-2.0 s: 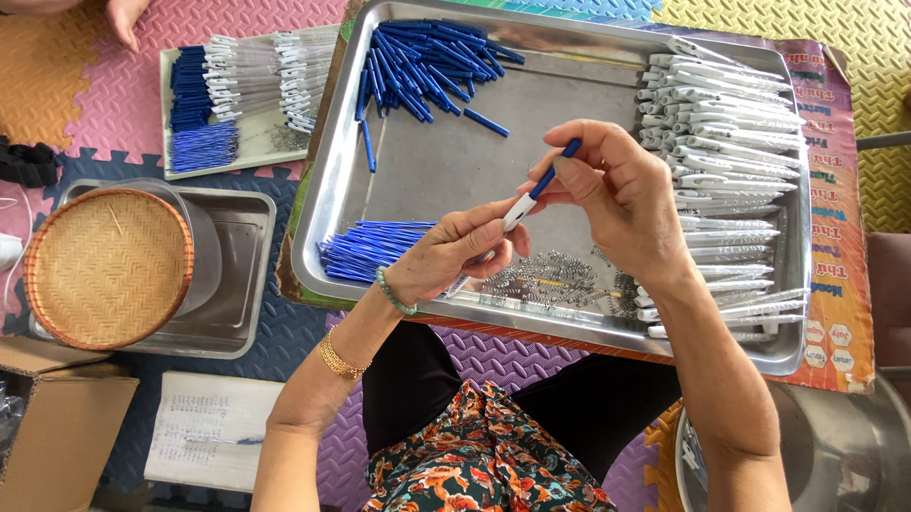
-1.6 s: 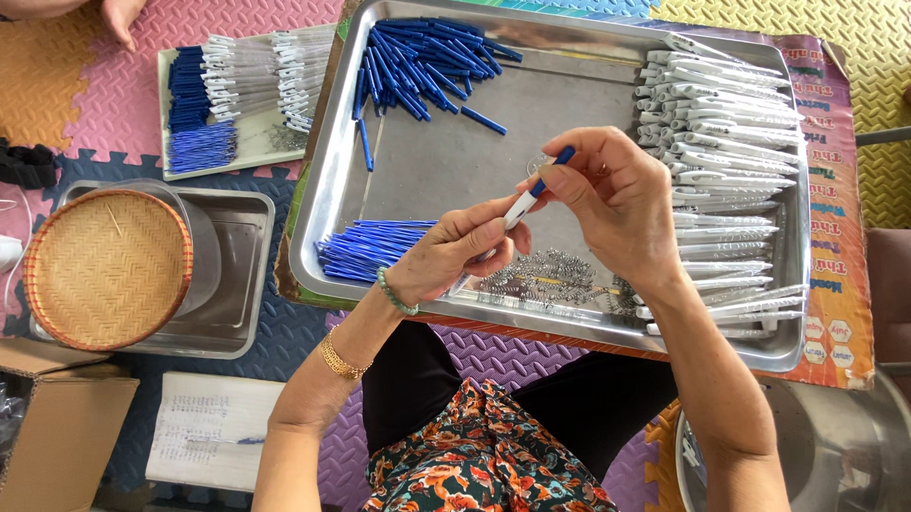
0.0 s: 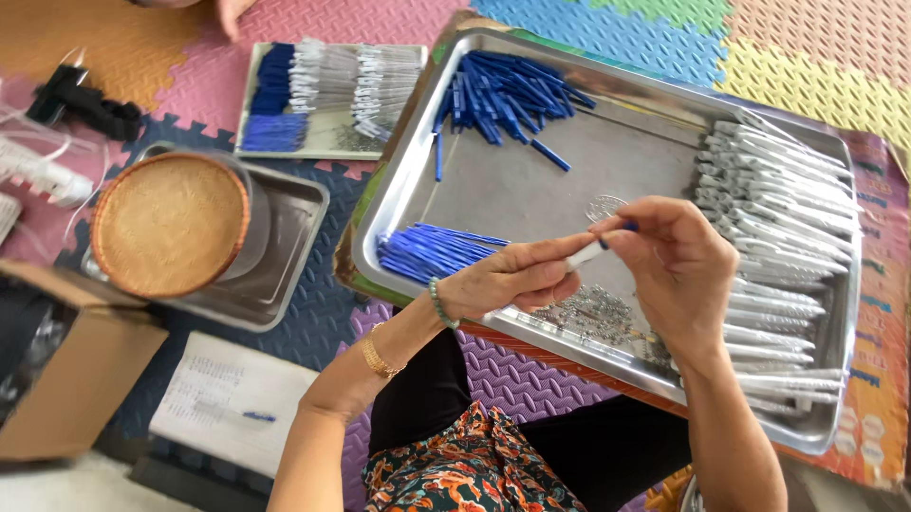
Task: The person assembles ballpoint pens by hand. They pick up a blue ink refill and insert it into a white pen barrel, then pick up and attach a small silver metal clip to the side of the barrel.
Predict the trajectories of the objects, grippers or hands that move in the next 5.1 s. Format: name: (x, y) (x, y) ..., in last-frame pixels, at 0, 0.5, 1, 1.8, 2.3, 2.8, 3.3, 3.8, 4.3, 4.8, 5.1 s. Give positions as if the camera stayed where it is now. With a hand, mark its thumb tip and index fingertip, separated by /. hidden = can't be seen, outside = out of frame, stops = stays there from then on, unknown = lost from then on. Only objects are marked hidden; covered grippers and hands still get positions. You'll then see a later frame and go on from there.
white pen barrel: (575, 260) (571, 271) (571, 280) (583, 285) (586, 285) (585, 286) (588, 290) (592, 290) (593, 287) (586, 290) (580, 290)
blue pen plunger tube: (616, 235) (631, 244) (659, 244) (650, 257) (649, 264) (650, 266) (648, 271) (649, 272) (657, 266) (654, 267) (650, 265)
left hand: (558, 270)/(595, 236) (555, 285)/(599, 244) (558, 283)/(602, 253) (567, 290)/(607, 265) (572, 288)/(610, 267) (570, 295)/(612, 267) (573, 291)/(616, 266) (579, 292)/(618, 267) (581, 286)/(620, 265) (571, 291)/(612, 267) (570, 290)/(610, 265)
right hand: (605, 228)/(617, 212) (679, 211)/(681, 216) (697, 219)/(699, 215) (671, 235)/(680, 234) (670, 242)/(682, 243) (665, 261)/(659, 240) (644, 257)/(659, 251) (642, 258)/(658, 253) (659, 249)/(669, 243) (664, 250)/(679, 245) (659, 247)/(671, 239)

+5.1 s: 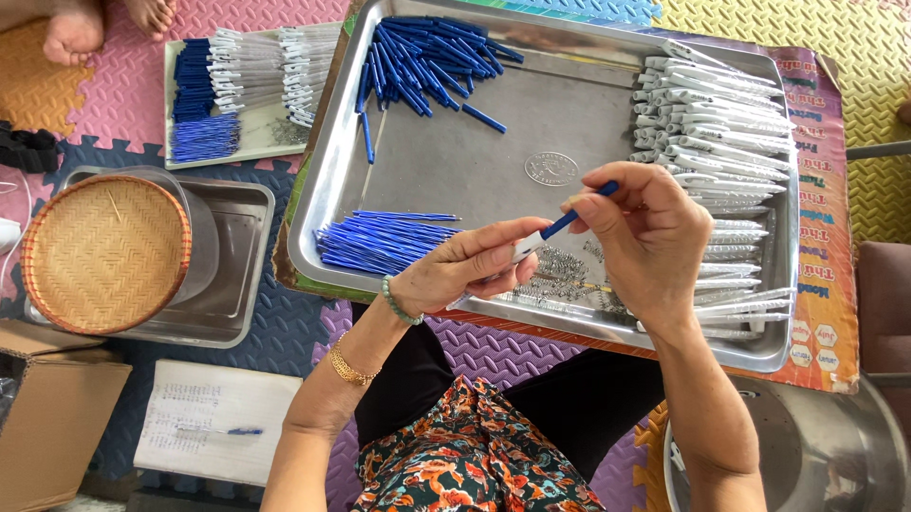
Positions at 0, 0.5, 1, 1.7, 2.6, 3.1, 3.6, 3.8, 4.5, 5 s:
white pen barrel: (520, 250) (520, 247) (523, 247) (521, 249) (536, 232) (552, 233) (551, 240) (549, 234) (550, 249) (555, 247)
blue pen plunger tube: (574, 213) (566, 215) (562, 219) (562, 222) (560, 214) (576, 217) (582, 221) (580, 216) (583, 224) (584, 229)
left hand: (509, 253)/(544, 220) (508, 249)/(543, 217) (507, 249)/(541, 218) (505, 251)/(538, 221) (525, 230)/(560, 206) (534, 245)/(570, 227) (536, 244)/(563, 261) (535, 240)/(567, 246) (541, 258)/(572, 231) (534, 260)/(562, 232)
right hand: (579, 193)/(591, 183) (569, 198)/(571, 180) (563, 206)/(559, 189) (557, 212)/(570, 189) (566, 228)/(556, 196) (581, 211)/(577, 203) (587, 213)/(581, 213) (586, 205)/(567, 199) (578, 225)/(582, 223) (581, 217)/(575, 213)

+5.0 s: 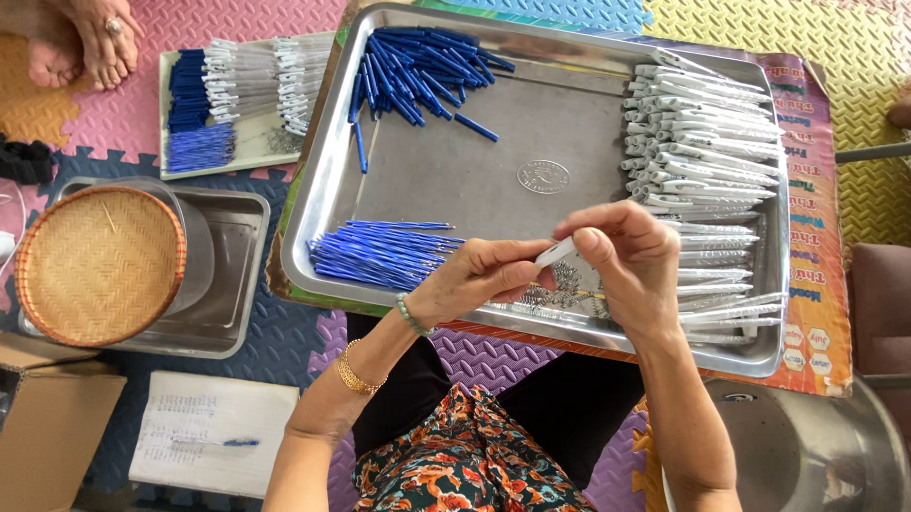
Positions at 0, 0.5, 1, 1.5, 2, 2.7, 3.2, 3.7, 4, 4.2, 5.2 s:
white pen barrel: (549, 256) (551, 262) (558, 267) (554, 273) (545, 278) (531, 282) (525, 279) (529, 279) (525, 277) (527, 277) (520, 256)
blue pen plunger tube: (578, 239) (582, 245) (587, 249) (610, 244) (637, 238) (581, 256) (570, 254) (571, 258) (572, 252) (563, 257) (552, 227)
left hand: (528, 269)/(556, 241) (534, 271)/(561, 247) (542, 271)/(571, 248) (545, 289)/(564, 254) (531, 293)/(564, 256) (515, 291)/(551, 253) (508, 288)/(542, 253) (508, 287)/(542, 255) (505, 283)/(538, 253) (510, 288)/(545, 247) (514, 285)/(538, 230)
right hand: (574, 227)/(569, 222) (587, 234)/(572, 237) (591, 241)/(578, 243) (580, 242)/(581, 249) (700, 209)/(684, 221) (607, 231)/(613, 231) (592, 234)/(588, 227) (587, 238)/(573, 238) (593, 229)/(577, 231) (580, 238)/(570, 233) (543, 227)/(546, 202)

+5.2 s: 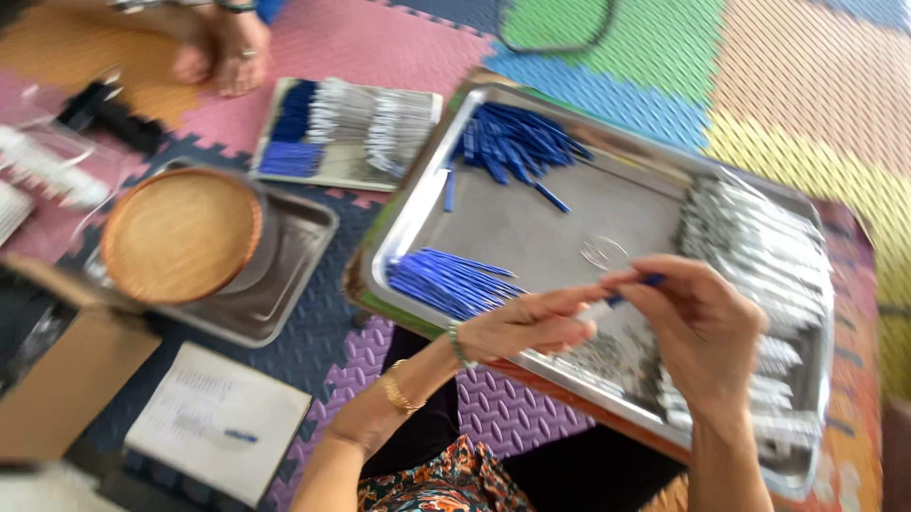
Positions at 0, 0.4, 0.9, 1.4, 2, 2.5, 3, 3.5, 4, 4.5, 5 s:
white pen barrel: (587, 311) (586, 315) (589, 312) (584, 322) (589, 330) (587, 328) (589, 325) (589, 312) (627, 327) outside outside
blue pen plunger tube: (633, 289) (632, 295) (654, 287) (652, 299) (648, 307) (640, 308) (640, 307) (630, 297) (665, 287) hidden hidden
left hand: (575, 336)/(608, 292) (571, 324)/(608, 287) (572, 322)/(612, 289) (572, 331)/(611, 299) (576, 337)/(616, 310) (573, 338)/(610, 305) (571, 333)/(608, 305) (583, 310)/(618, 300) (638, 323)/(663, 309) (471, 207)/(481, 185) (474, 264)/(477, 257)
right hand: (624, 287)/(633, 266) (640, 287)/(638, 265) (674, 271)/(681, 260) (667, 286)/(677, 275) (636, 290)/(672, 296) (625, 296)/(654, 298) (622, 295)/(657, 296) (640, 317)/(628, 286) (579, 383)/(622, 333) outside outside

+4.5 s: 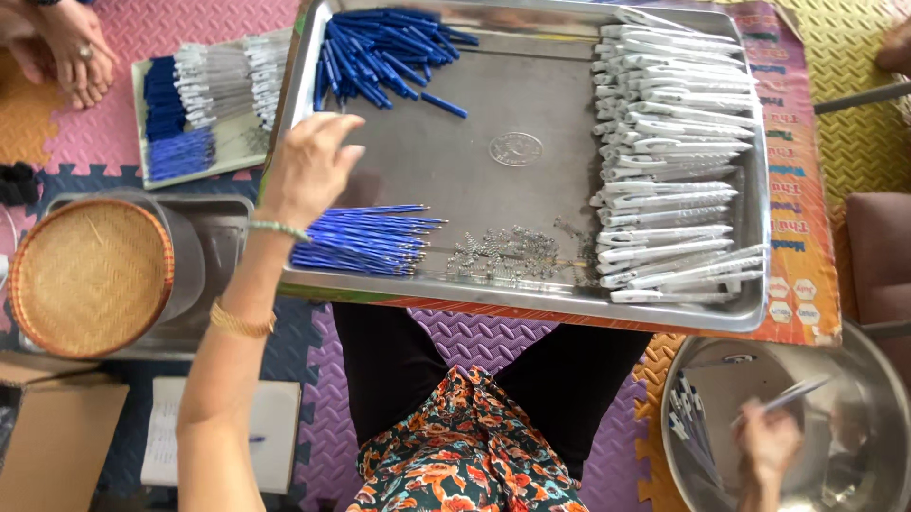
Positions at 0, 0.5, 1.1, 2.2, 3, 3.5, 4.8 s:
white pen barrel: (790, 397) (699, 424) hidden hidden hidden hidden hidden
blue ink refill: hidden hidden (401, 198) (468, 237) (390, 166) (409, 171) (425, 151)
small metal spring: hidden hidden hidden (489, 241) (436, 205) (454, 207) hidden
left hand: (359, 150)/(360, 120) (391, 210)/(392, 202) (403, 199)/(399, 197) (464, 234)/(467, 232) (426, 189)/(437, 177) (442, 194)/(448, 179) (467, 180)/(470, 154)
right hand: (751, 395)/(751, 413) (848, 349)/(877, 355) (589, 254)/(585, 228) (500, 249)/(498, 241) (490, 202)/(493, 187) (672, 212)/(666, 187) (503, 239)/(507, 225)

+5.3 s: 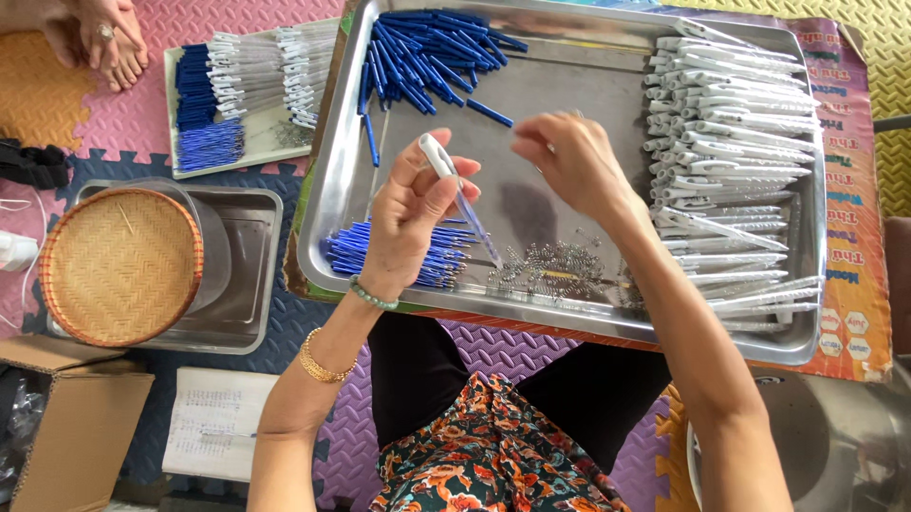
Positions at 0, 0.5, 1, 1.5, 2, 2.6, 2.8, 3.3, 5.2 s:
blue pen plunger tube: (488, 112) (496, 144) (548, 228) (609, 205) (640, 202) (649, 214) (647, 218) (632, 216) hidden
blue ink refill: (467, 213) (435, 198) hidden hidden hidden hidden hidden hidden hidden
white pen barrel: (457, 196) (436, 184) (514, 205) (542, 210) (563, 228) (566, 236) (566, 234) (559, 232) (859, 390)
left hand: (452, 182)/(448, 136) (463, 181)/(456, 139) (541, 226)/(545, 219) (560, 227)/(573, 184) (570, 243)/(591, 202) (569, 257)/(587, 218) (574, 255)/(587, 218) (564, 255)/(576, 220) (545, 225)/(555, 194)
right hand: (513, 143)/(519, 131) (517, 155)/(524, 146) (545, 224)/(538, 189) (644, 186)/(643, 179) (687, 183)/(692, 178) (658, 199)/(656, 192) (653, 209)/(656, 204) (635, 205)/(640, 203) outside

